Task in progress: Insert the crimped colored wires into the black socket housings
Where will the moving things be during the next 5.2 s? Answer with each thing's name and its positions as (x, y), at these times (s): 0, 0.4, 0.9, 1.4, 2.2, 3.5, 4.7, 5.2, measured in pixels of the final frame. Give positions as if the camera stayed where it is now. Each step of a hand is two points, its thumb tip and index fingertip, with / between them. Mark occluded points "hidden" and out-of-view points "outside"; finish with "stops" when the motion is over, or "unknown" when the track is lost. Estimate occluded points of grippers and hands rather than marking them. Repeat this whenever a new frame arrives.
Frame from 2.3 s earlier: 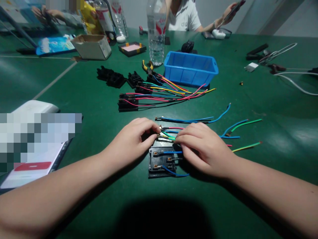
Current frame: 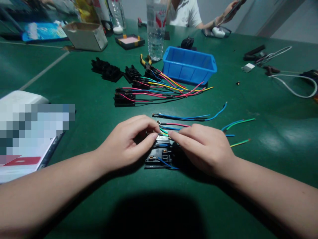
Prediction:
left hand: (157, 134)/(158, 135) (159, 138)/(164, 140) (159, 142)/(165, 142) (161, 146)/(168, 145) (164, 152)/(168, 145) (157, 155)/(169, 148) (152, 158)/(164, 164) (153, 156)/(165, 163)
right hand: (181, 142)/(169, 137) (182, 145)/(170, 140) (179, 146)/(171, 142) (176, 151)/(167, 143) (179, 150)/(171, 145) (177, 160)/(182, 164) (176, 165)/(185, 169) (177, 164)/(183, 168)

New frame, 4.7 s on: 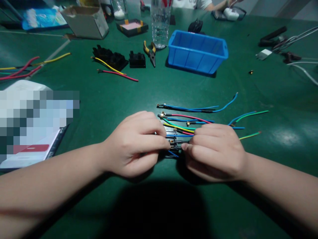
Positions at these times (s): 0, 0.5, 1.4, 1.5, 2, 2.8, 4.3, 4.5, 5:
left hand: (158, 147)/(170, 154) (158, 146)/(171, 153) (160, 147)/(171, 150) (160, 148)/(172, 150) (158, 149)/(169, 156) (158, 144)/(172, 145) (157, 141)/(170, 143) (158, 140)/(165, 144) (159, 138)/(162, 146)
right hand: (183, 156)/(191, 160) (183, 154)/(189, 159) (181, 149)/(188, 157) (181, 149)/(188, 157) (182, 153)/(179, 152) (183, 151)/(178, 146) (182, 146)/(177, 138) stops

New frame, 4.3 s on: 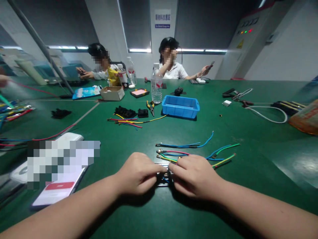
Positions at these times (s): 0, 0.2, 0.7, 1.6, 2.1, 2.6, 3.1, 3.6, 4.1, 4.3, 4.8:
black socket housing with wires: (163, 177) (163, 176) (163, 176) (161, 174) stops
yellow-green crimped wire: (174, 161) (174, 161) (174, 161) (174, 161) (171, 159) (170, 158) (170, 159) (165, 157) (172, 159) stops
left hand: (156, 173)/(165, 174) (157, 172)/(163, 176) (158, 171)/(161, 178) (154, 165)/(163, 165) (160, 161)/(164, 159) (161, 161)/(164, 161) (161, 160)/(160, 162) (161, 160)/(161, 163) (160, 158)/(158, 165) stops
right hand: (175, 177)/(171, 171) (175, 176)/(171, 171) (174, 175)/(170, 170) (171, 177)/(166, 167) stops

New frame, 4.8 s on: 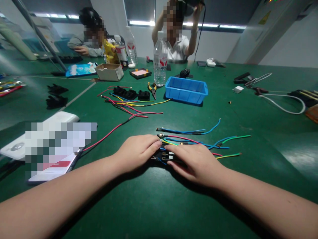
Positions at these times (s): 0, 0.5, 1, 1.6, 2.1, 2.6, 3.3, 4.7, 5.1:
black socket housing with wires: (161, 157) (162, 152) (161, 148) (140, 132) (118, 105) (105, 108) (91, 112) stops
yellow-green crimped wire: (174, 145) (219, 157) (219, 156) (167, 142) (144, 105) (132, 108) (117, 111) stops
left hand: (161, 143)/(157, 150) (160, 140)/(163, 140) (162, 145)/(163, 139) (136, 118)/(138, 118) (156, 143)/(149, 152) (162, 150)/(156, 155) (162, 151)/(161, 153) (168, 175)/(179, 172) (150, 142)/(156, 132)
right hand: (170, 163)/(166, 151) (171, 159)/(167, 147) (172, 156)/(167, 142) (176, 145)/(180, 147) (153, 110)/(155, 111) unknown

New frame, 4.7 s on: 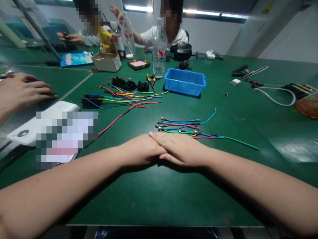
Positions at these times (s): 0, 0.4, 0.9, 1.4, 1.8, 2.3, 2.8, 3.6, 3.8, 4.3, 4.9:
bunch of crimped colored wires: (186, 129) (188, 128) (185, 130) (183, 135) (181, 139) (181, 140) (177, 137) (175, 142) (174, 142) (173, 139) (185, 140)
green crimped wire: (238, 141) (238, 141) (238, 141) (238, 141) (238, 141) (238, 141) (214, 125) (189, 109) (179, 117) (188, 116) (208, 114)
long red crimped wire: (118, 118) (118, 118) (118, 118) (118, 116) (151, 113) (176, 125) (181, 124) (193, 143) (193, 143) (201, 138) (211, 132)
left hand: (167, 158)/(177, 155) (150, 130)/(155, 121) (151, 127)/(152, 117) (144, 119)/(145, 113) (155, 126)/(157, 118) (154, 129)/(157, 125) (165, 145)/(163, 127) (164, 144)/(170, 138) (165, 144)/(170, 139) (154, 116)/(152, 114) (156, 115)/(169, 112)
right hand: (160, 161)/(150, 137) (166, 135)/(167, 116) (168, 137)/(163, 124) (168, 139)/(157, 134) (166, 143)/(155, 139) (166, 143)/(156, 138) (217, 131)/(215, 128) (191, 110)/(192, 110) (184, 118)/(181, 118) (168, 150)/(170, 134) (166, 148)/(163, 130)

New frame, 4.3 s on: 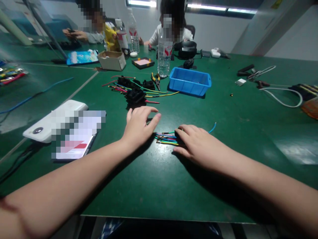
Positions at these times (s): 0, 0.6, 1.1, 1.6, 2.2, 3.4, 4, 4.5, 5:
bunch of crimped colored wires: (179, 139) (191, 140) (205, 131) (208, 127) stops
green crimped wire: (194, 117) (214, 116) stops
long red crimped wire: (206, 138) (216, 132) (230, 126) stops
stack of black socket housings: (136, 98) (136, 98) (136, 98) (136, 94) (175, 102) (195, 100) stops
short thin blue wire: hidden hidden hidden hidden hidden hidden (80, 131) (122, 132) (148, 133)
left hand: (161, 116)/(158, 113) (163, 115)/(175, 112) (180, 110)/(187, 114) (146, 97)/(135, 82) (178, 110)/(176, 96) (165, 134)/(157, 138) (139, 130)/(138, 133) unknown
right hand: (173, 149)/(175, 133) (171, 147)/(169, 129) (177, 136)/(172, 122) (179, 132)/(174, 119) (179, 133)/(174, 121) (181, 130)/(181, 116) stops

